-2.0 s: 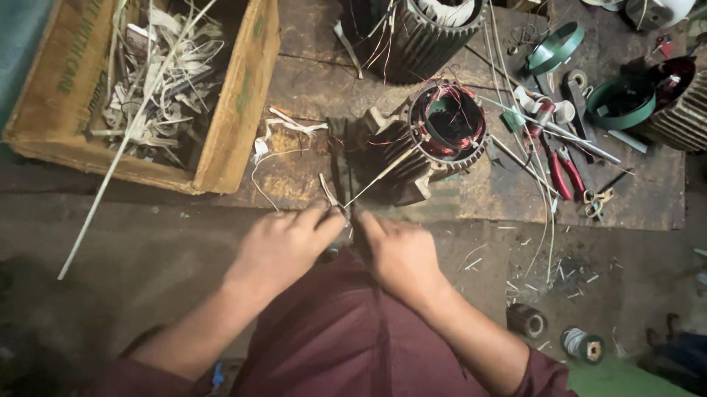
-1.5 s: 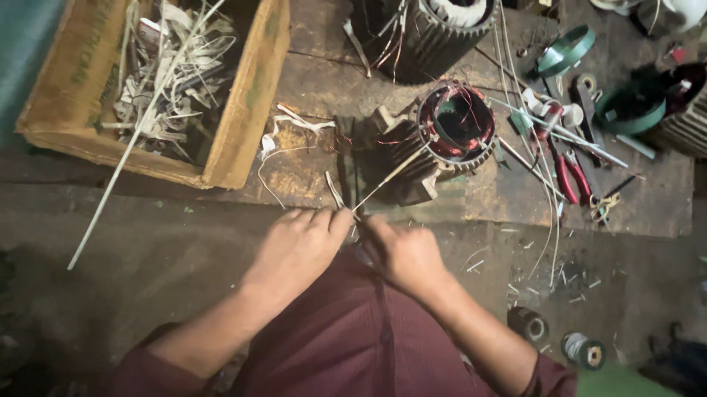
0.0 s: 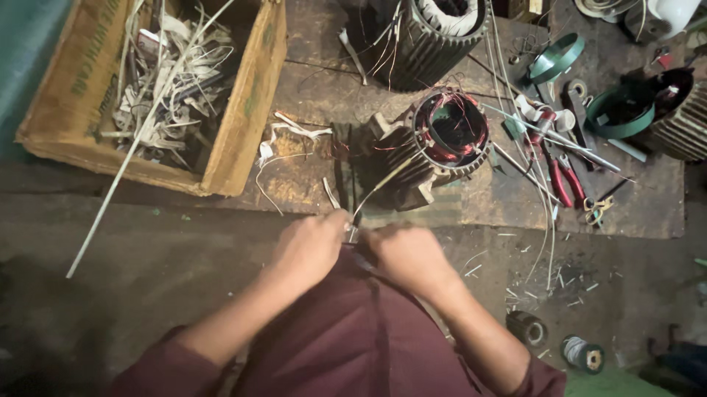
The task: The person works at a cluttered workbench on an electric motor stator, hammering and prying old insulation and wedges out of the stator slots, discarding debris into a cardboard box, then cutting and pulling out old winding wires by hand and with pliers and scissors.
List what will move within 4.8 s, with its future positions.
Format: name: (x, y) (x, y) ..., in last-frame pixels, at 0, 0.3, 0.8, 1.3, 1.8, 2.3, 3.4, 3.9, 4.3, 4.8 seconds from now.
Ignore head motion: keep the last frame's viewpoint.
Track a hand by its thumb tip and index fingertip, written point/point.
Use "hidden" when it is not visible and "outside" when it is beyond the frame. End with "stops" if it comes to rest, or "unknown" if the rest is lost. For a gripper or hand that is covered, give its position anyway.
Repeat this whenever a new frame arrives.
finned motor stator with red copper windings: (437, 141) (437, 141) (437, 141) (437, 141) (437, 141) (437, 141) (452, 159) (448, 153) stops
flat metal scraping blade: (358, 235) (420, 201) (371, 221) (367, 217) (361, 223) (453, 225) (516, 137) (502, 182) (486, 250) (482, 241)
left hand: (342, 228)/(347, 224) (338, 217)/(340, 212) (342, 237)/(345, 233) (319, 232)/(333, 221) (314, 243)/(336, 226) (287, 213)/(286, 211) (399, 167)/(417, 133) (429, 108)/(449, 88) (452, 199)/(479, 183) (439, 215)/(441, 204)
right hand: (369, 253)/(365, 244) (423, 222)/(430, 219) (381, 228)/(385, 218) (374, 222)/(379, 216) (361, 226)/(369, 216) (459, 234)/(460, 230) (515, 143)/(499, 131) (501, 191)/(490, 179) (482, 250)/(465, 245) (483, 245)/(478, 246)

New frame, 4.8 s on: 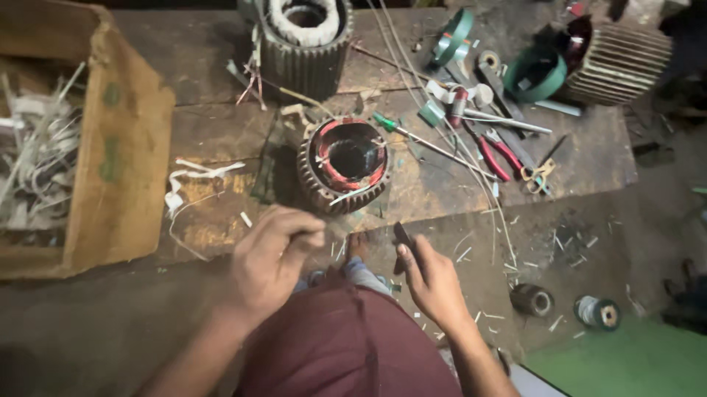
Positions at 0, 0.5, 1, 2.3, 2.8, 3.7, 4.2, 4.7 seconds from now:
flat metal scraping blade: (401, 243) (315, 271) (309, 285) (327, 256) (315, 266) (296, 268) (296, 278) (302, 280)
left hand: (315, 238)/(312, 227) (285, 287)/(296, 280) (278, 288)/(291, 280) (265, 287)/(274, 278) (267, 295)/(276, 284) (253, 291)/(272, 269) (257, 293)/(274, 276) (276, 285)/(280, 272)
right hand: (401, 248)/(400, 248) (329, 280)/(333, 265) (314, 284)/(312, 270) (322, 274)/(331, 267) (320, 277)/(322, 260) (312, 285)/(316, 262) (313, 287)/(314, 266) (323, 284)/(318, 266)

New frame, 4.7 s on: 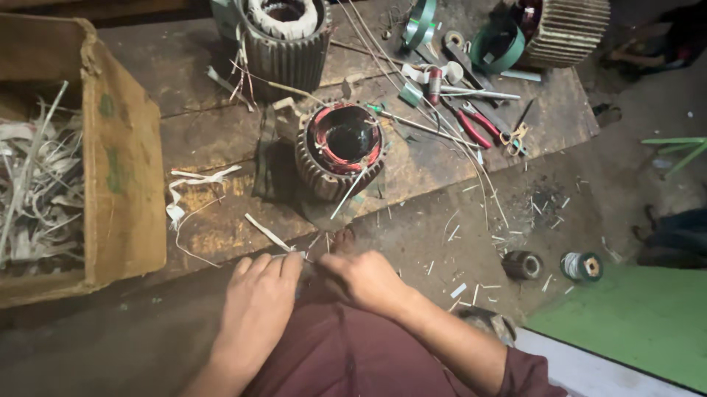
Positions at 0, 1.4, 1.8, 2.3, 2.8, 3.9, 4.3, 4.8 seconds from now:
flat metal scraping blade: (317, 266) (321, 276) (372, 220) (338, 237) (338, 233) (330, 214) (317, 249) (358, 196)
left hand: (295, 271)/(297, 258) (289, 274)/(297, 264) (281, 263)/(291, 247) (277, 278)/(292, 258) (279, 275)/(291, 256) (272, 265)/(282, 252) (274, 269)/(284, 255) (294, 247)/(298, 242)
right hand: (337, 266)/(329, 250) (340, 272)/(329, 262) (357, 243)/(362, 239) (334, 259)/(328, 237) (336, 255)/(334, 237) (327, 251)/(327, 236) (327, 249)/(326, 232) (356, 225)/(350, 205)

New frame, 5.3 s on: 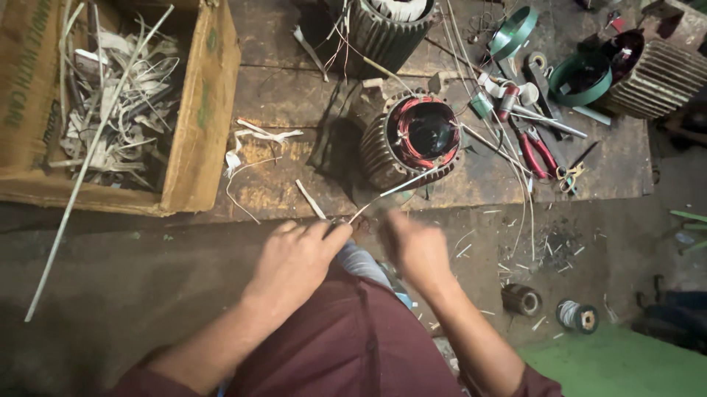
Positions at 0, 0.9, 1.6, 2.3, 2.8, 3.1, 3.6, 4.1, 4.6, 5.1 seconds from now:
flat metal scraping blade: (386, 214) (426, 212) (367, 233) (370, 232) (366, 235) (370, 233) (368, 233) (373, 223) (369, 229) (364, 239)
left hand: (324, 243)/(343, 229) (353, 239)/(361, 226) (332, 244)/(345, 229) (333, 241)/(345, 230) (335, 246)/(341, 238) (345, 251)/(349, 245) (332, 240)/(341, 232) (342, 240)/(345, 234) (333, 235)/(345, 228) (344, 240)/(346, 235)
right hand: (376, 242)/(376, 223) (410, 224)/(410, 206) (372, 243)/(376, 228) (380, 233)/(384, 221) (372, 237)/(379, 221) (382, 242)/(381, 222) (371, 242)/(376, 224) (372, 240)/(376, 228) (377, 232)/(383, 223) (369, 242)/(373, 225)

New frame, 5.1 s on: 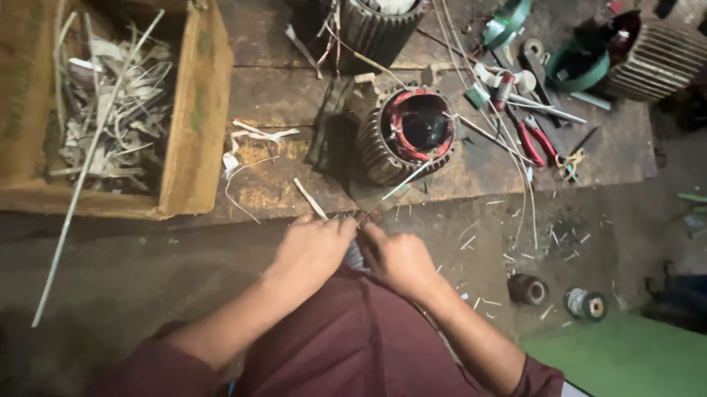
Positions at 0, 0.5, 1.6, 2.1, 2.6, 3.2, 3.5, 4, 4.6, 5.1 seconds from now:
finned motor stator with red copper windings: (408, 130) (408, 130) (408, 130) (417, 122) (438, 112) (447, 104) stops
flat metal scraping blade: (362, 234) (384, 195) (483, 155) (496, 143) stops
left hand: (343, 236)/(345, 230) (330, 233)/(338, 226) (386, 122)/(368, 62) (383, 140)/(375, 90) (420, 185)/(386, 171) (364, 158)/(356, 147) (441, 153)/(449, 140) (468, 141)/(474, 129) (474, 138)/(492, 128) (473, 140)/(480, 130)
right hand: (369, 237)/(372, 219) (380, 225)/(387, 222) (477, 163)/(493, 134) (477, 128)/(453, 98) (474, 46)/(428, 60) (519, 155)/(496, 161) (500, 164)/(483, 165) (473, 171)/(458, 172) (452, 169)/(440, 170) (486, 172)/(497, 143)

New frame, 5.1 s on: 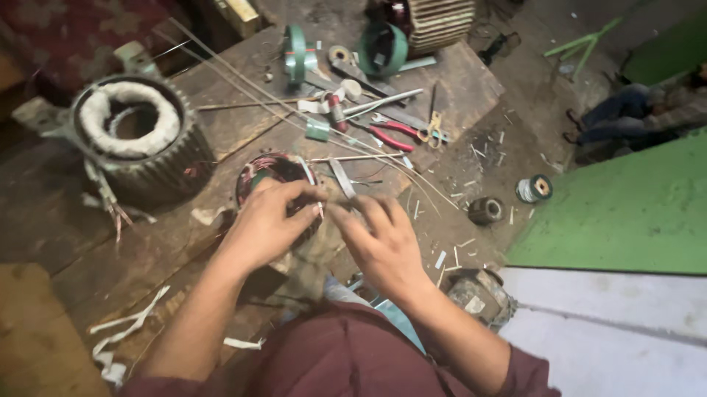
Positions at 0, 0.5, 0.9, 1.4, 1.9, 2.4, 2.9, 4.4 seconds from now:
right hand: (346, 233)/(336, 208) (329, 227)/(328, 208) (347, 237)/(340, 216) (329, 234)/(328, 219) (331, 221)/(331, 221) (332, 223)/(331, 212) (337, 222)/(337, 213) (337, 224)/(342, 206)

